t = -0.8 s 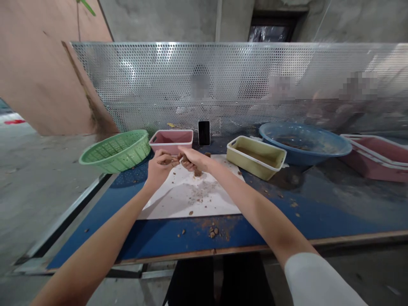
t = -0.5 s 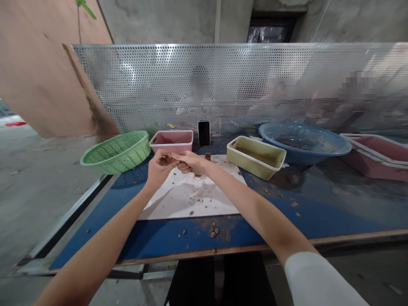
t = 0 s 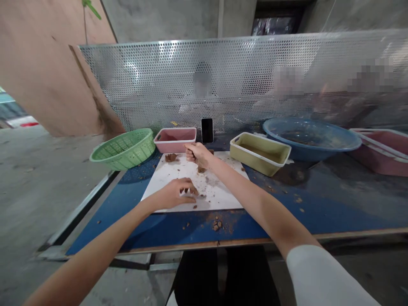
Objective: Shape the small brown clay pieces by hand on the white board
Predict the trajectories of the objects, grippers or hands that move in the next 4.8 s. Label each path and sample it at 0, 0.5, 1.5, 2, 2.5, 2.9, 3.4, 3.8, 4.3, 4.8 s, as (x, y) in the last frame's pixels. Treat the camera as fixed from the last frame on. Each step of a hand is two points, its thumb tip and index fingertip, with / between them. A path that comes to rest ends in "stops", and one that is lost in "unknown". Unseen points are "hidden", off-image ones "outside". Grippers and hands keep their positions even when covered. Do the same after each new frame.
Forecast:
brown clay lump: (191, 154) (192, 155) (189, 155) (185, 160) (184, 160) (184, 159) (188, 154) (191, 149) (193, 149) (189, 146)
left hand: (198, 200)/(197, 196) (197, 210)/(196, 210) (184, 154)/(180, 153) (184, 157)/(180, 155) (183, 157)/(182, 157) (165, 154)/(172, 153) (166, 155)/(170, 155) stops
right hand: (182, 145)/(191, 148) (183, 147)/(189, 148) (184, 153)/(186, 151) (179, 155)/(184, 156) (180, 155)/(184, 157) (179, 151)/(184, 154) (183, 150)/(191, 148) (194, 134)/(189, 148) (196, 133)/(194, 149) (185, 135)/(184, 143)

